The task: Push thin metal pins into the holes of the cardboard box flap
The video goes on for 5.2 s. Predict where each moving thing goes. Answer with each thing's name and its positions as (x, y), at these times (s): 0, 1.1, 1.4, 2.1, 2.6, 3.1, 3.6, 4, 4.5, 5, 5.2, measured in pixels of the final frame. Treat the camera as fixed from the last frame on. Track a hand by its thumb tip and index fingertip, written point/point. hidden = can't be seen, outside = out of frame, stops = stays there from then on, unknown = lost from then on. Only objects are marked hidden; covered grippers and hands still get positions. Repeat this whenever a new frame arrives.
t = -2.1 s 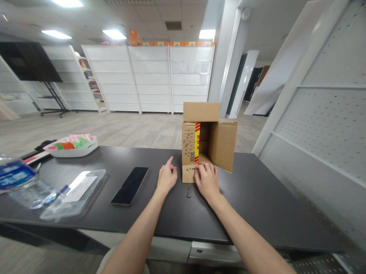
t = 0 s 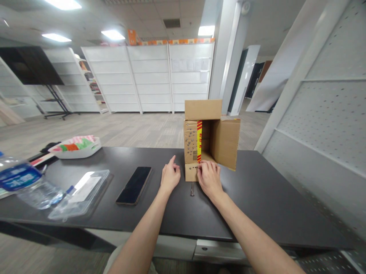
thin metal pin: hidden (198, 167) (198, 168) (198, 170) (197, 172) (193, 187) stops
right hand: (200, 168)/(198, 168) (199, 169)/(198, 169) (198, 170)/(198, 170) (198, 172)/(200, 173) (200, 175)/(197, 172) (199, 188)/(193, 186) (197, 192)/(192, 191) (197, 195)/(193, 197) stops

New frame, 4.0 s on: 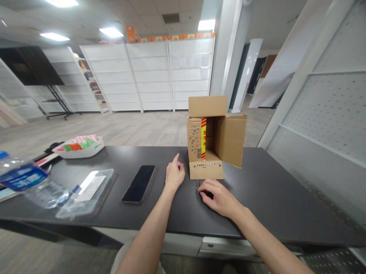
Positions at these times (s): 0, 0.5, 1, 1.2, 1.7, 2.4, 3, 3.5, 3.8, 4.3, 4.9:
right hand: (202, 192)/(198, 194) (202, 192)/(197, 195) (202, 193)/(197, 195) (202, 193)/(197, 195) (202, 193)/(197, 195) (204, 194)/(201, 197) (200, 195)/(194, 190) (198, 194)/(194, 191) (198, 194)/(194, 191) (198, 194)/(195, 191) (205, 171)/(202, 172)

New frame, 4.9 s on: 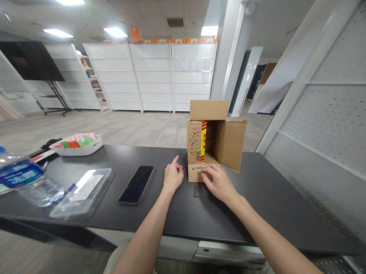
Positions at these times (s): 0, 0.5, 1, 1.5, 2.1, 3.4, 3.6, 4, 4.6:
right hand: (203, 174)/(200, 174) (205, 168)/(202, 167) (205, 168)/(204, 168) (205, 168)/(204, 169) (205, 168)/(204, 168) (205, 170)/(204, 169) (205, 169)/(204, 168) (204, 169)/(203, 169) (205, 166)/(204, 166)

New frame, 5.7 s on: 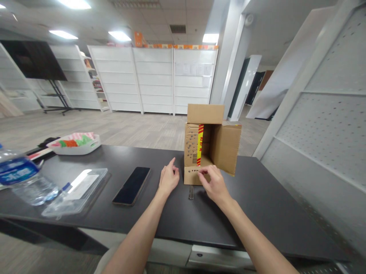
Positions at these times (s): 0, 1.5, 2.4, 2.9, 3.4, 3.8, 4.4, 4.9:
thin metal pin: (200, 173) (194, 193) stops
right hand: (200, 174)/(200, 176) (198, 199)/(194, 203) (198, 200)/(194, 200) (193, 202)/(186, 195) (192, 199)/(187, 196) (193, 199)/(187, 196) (198, 191)/(192, 186) (203, 169)/(199, 164)

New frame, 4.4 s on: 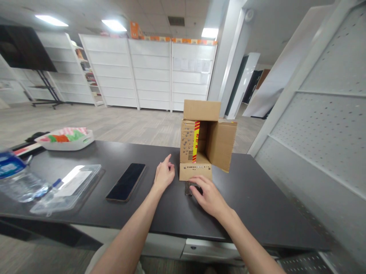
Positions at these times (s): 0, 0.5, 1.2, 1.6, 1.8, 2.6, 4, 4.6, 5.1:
right hand: (192, 187)/(187, 182) (198, 166)/(194, 161) (198, 168)/(196, 166) (197, 168)/(196, 167) (197, 167)/(196, 168) (197, 167)/(196, 168) (198, 168)/(196, 168) (198, 166)/(197, 166) (198, 165)/(197, 164)

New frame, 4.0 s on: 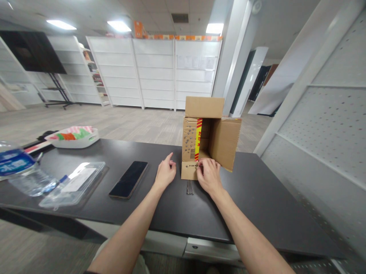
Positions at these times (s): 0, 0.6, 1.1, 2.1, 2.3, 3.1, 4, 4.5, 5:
thin metal pin: hidden (199, 164) (200, 163) (200, 165) (202, 164) (194, 190) stops
right hand: (200, 167)/(198, 166) (200, 165)/(199, 165) (201, 164)/(199, 163) (201, 165)/(201, 166) (203, 163)/(203, 165) (196, 195)/(195, 197) (195, 196)/(191, 196) (194, 195)/(191, 195) (195, 193)/(193, 192)

